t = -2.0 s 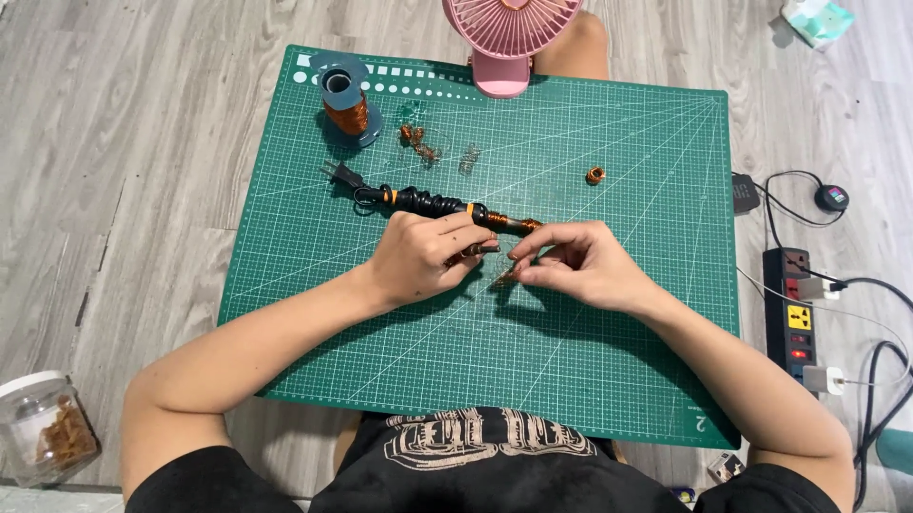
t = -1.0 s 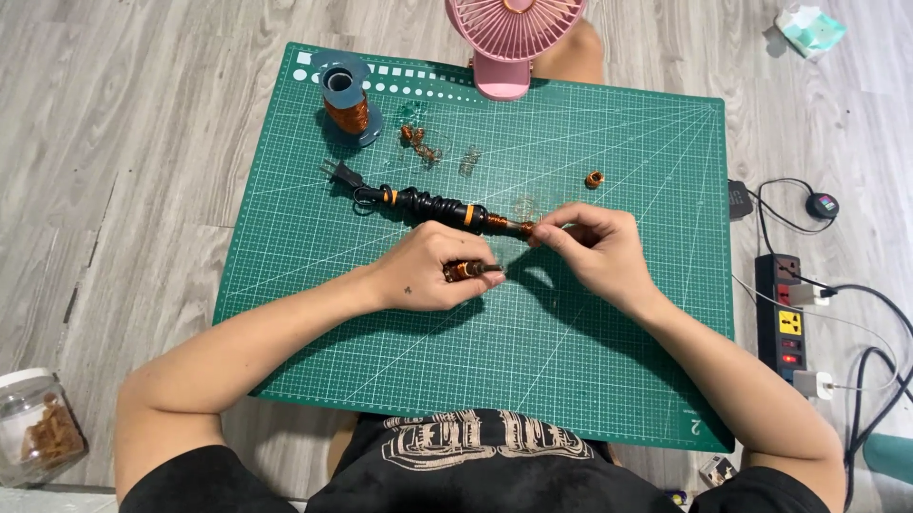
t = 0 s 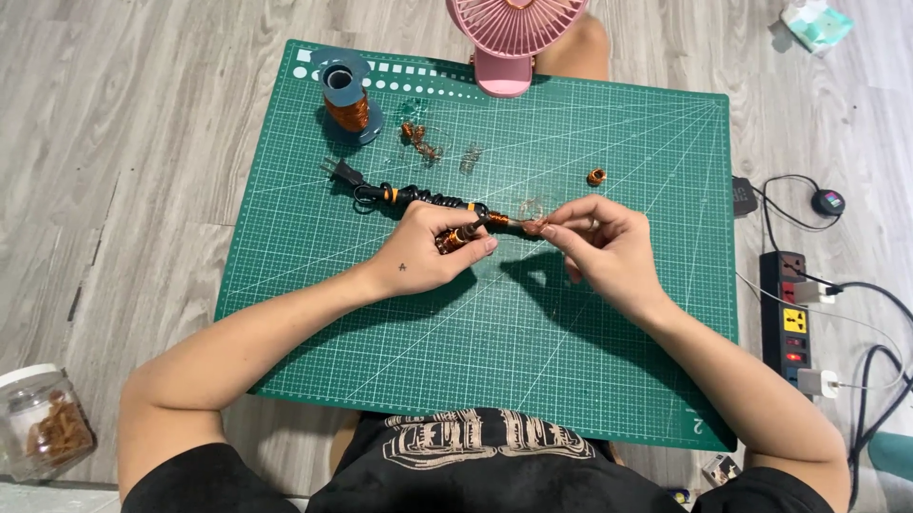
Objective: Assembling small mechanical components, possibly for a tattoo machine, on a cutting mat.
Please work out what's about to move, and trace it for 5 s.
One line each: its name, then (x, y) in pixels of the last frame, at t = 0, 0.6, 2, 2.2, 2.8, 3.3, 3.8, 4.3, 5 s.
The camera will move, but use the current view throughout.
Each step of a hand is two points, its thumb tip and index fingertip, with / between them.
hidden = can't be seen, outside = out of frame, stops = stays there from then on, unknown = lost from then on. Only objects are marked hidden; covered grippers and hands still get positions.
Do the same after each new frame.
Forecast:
black and orange screwdriver: (455, 238) (455, 234) (459, 237) (467, 257) (473, 271) (457, 243) (451, 242) (425, 212) (394, 187)
thin tangled copper wire: (532, 211) (541, 211) (541, 219) (537, 222) (521, 239) (512, 244) (518, 244) (534, 207) hidden
left hand: (489, 242)/(478, 256) (488, 235)/(480, 251) (491, 230)/(484, 247) (500, 253)/(494, 267) (508, 272)/(507, 279) (507, 250)/(509, 214) (504, 253)/(501, 250) (477, 204)/(477, 203) (446, 178)/(443, 174)
right hand: (544, 229)/(551, 219) (547, 227)/(553, 219) (552, 233)/(561, 213) (547, 234)/(558, 216) (542, 231)/(543, 223) (540, 241)/(526, 233) (540, 244)/(537, 222) (600, 211)/(583, 187) (688, 206)/(687, 193)

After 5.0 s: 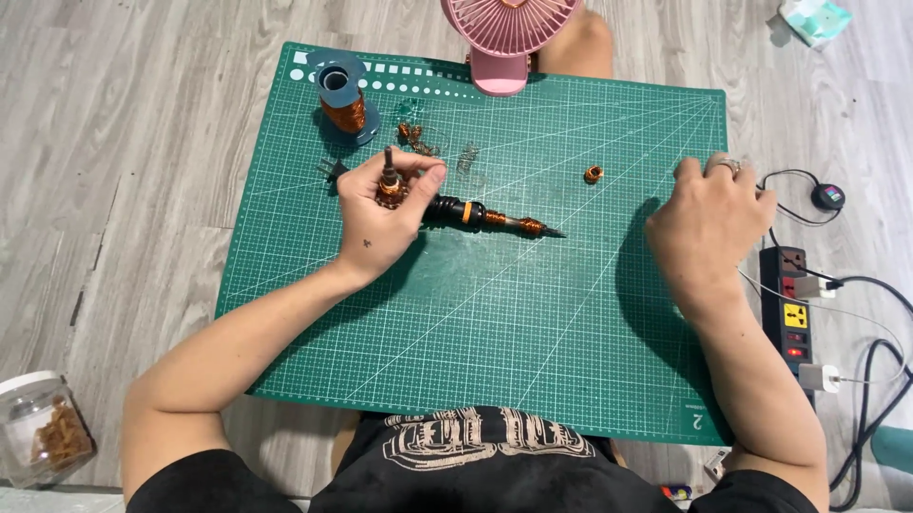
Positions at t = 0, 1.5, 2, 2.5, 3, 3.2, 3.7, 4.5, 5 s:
black and orange screwdriver: (391, 185) (454, 251) (450, 243) (430, 218) (443, 237) (451, 250) (461, 261) (486, 301) (445, 231)
thin tangled copper wire: hidden (545, 218) (571, 211) (549, 234) (532, 239) (546, 262) (565, 273) (511, 262) (510, 228)
left hand: (443, 175)/(440, 171) (497, 242)/(489, 248) (483, 228)/(475, 239) (463, 196)/(454, 210) (465, 215)/(457, 219) (477, 234)/(469, 233) (505, 274)/(497, 253) (517, 288)/(508, 271) (488, 228)/(496, 228)
right hand: (688, 202)/(687, 189) (563, 209)/(554, 208) (587, 201)/(578, 200) (571, 232)/(568, 227) (584, 206)/(576, 203) (586, 211)/(573, 208) (560, 223)/(545, 219) (524, 250)/(511, 241) (545, 247)/(532, 247)

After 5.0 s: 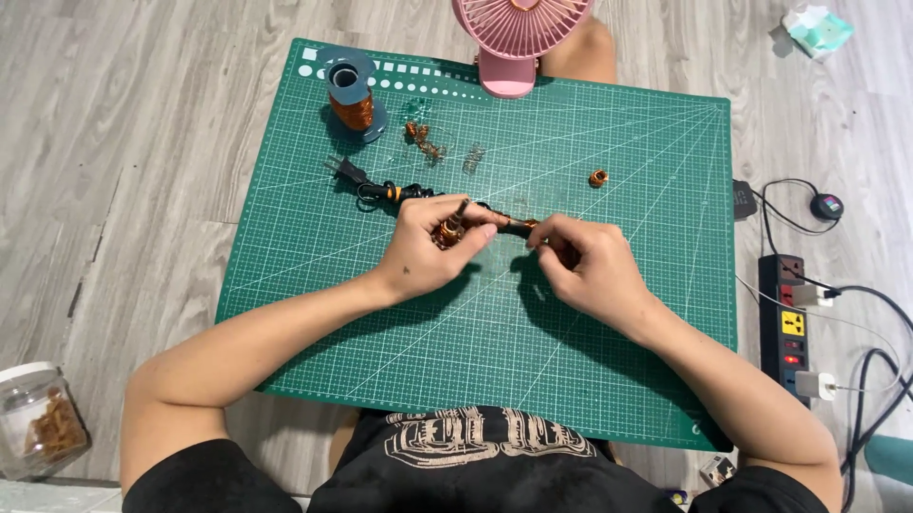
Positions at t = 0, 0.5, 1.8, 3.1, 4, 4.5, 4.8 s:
black and orange screwdriver: (449, 229) (469, 256) (463, 249) (452, 239) (454, 235) (424, 209) (405, 197)
thin tangled copper wire: (514, 228) (510, 269) (509, 251) (569, 240) hidden hidden hidden
left hand: (492, 227)/(500, 228) (504, 262)/(500, 274) (490, 251)/(490, 264) (476, 215)/(481, 222) (478, 219)/(482, 226) (469, 195)/(477, 196) (439, 162)/(458, 163)
right hand: (547, 247)/(534, 248) (518, 260)/(517, 209) (536, 238)/(528, 240) (618, 206)/(615, 172) (619, 244)/(629, 198) (658, 191)/(662, 177) (744, 252)/(739, 234)

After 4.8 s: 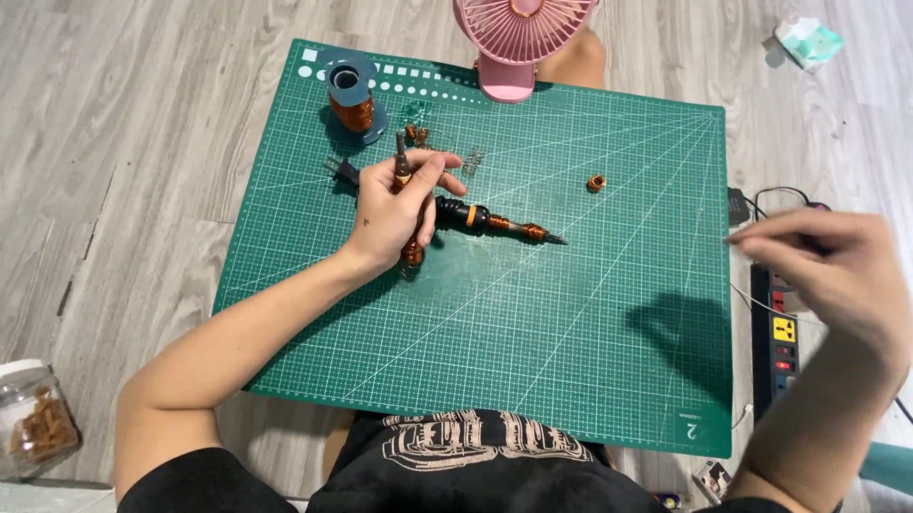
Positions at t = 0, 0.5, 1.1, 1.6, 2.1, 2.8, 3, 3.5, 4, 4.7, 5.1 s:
black and orange screwdriver: (407, 200) (395, 192) (448, 226) (414, 204) (442, 238) (465, 268) (479, 267) (494, 281) (501, 278) (492, 290) (490, 259)
left hand: (441, 165)/(459, 166) (431, 160)/(448, 160) (490, 215)/(505, 221) (448, 175)/(470, 180) (485, 215)/(502, 222) (495, 270)/(485, 263) (499, 273)/(491, 264) (513, 288)/(509, 269) (518, 287)/(520, 267) (511, 299)/(512, 279) (513, 274)/(505, 249)
right hand: (743, 256)/(738, 238) (789, 250)/(794, 231) (516, 258)/(511, 230) (601, 220)/(571, 217) (590, 228)/(579, 173) (536, 251)/(516, 246) (548, 240)/(525, 236) (573, 248)/(534, 215) (557, 258)/(546, 261) (536, 234)/(522, 234) (534, 243)/(519, 241)

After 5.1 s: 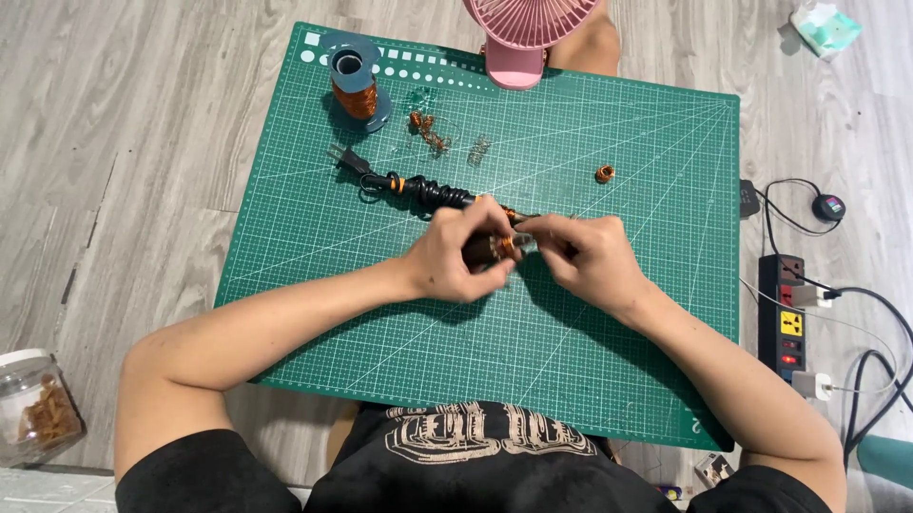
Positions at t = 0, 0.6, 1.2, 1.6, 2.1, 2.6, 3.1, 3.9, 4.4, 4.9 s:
black and orange screwdriver: (495, 248) (499, 244) (505, 255) (509, 258) (499, 251) (508, 261) (494, 240) (509, 263) (497, 233) (509, 271)
left hand: (517, 264)/(510, 239) (515, 254)/(515, 232) (516, 265)/(525, 229) (518, 265)/(525, 249) (510, 250)/(516, 232) (515, 265)/(525, 250) (509, 247)/(514, 228) (516, 265)/(527, 246) (507, 238)/(508, 220) (517, 269)/(526, 255)
right hand: (539, 232)/(524, 230) (549, 236)/(533, 232) (548, 228)/(544, 236) (537, 235)/(536, 231) (535, 242)/(526, 243) (533, 233)/(535, 228) (534, 237)/(534, 232) (533, 236)/(534, 232) (530, 250)/(525, 247) (536, 237)/(537, 236)

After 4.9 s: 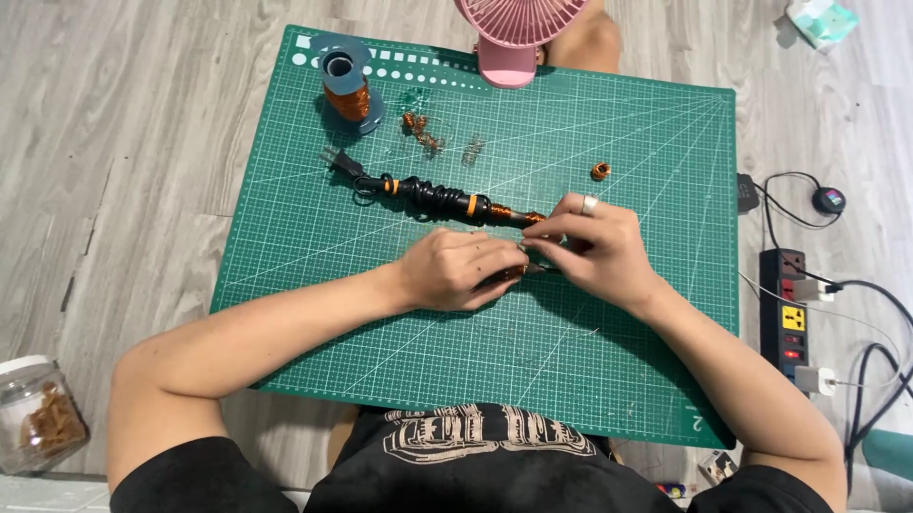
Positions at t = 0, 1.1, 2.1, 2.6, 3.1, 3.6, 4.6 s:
black and orange screwdriver: (505, 272) (503, 270) (495, 260) (495, 244) (495, 260) (493, 250) (496, 247)
left hand: (513, 270)/(521, 255) (512, 271)/(521, 253) (507, 260)/(514, 244) (507, 249)/(512, 234) stops

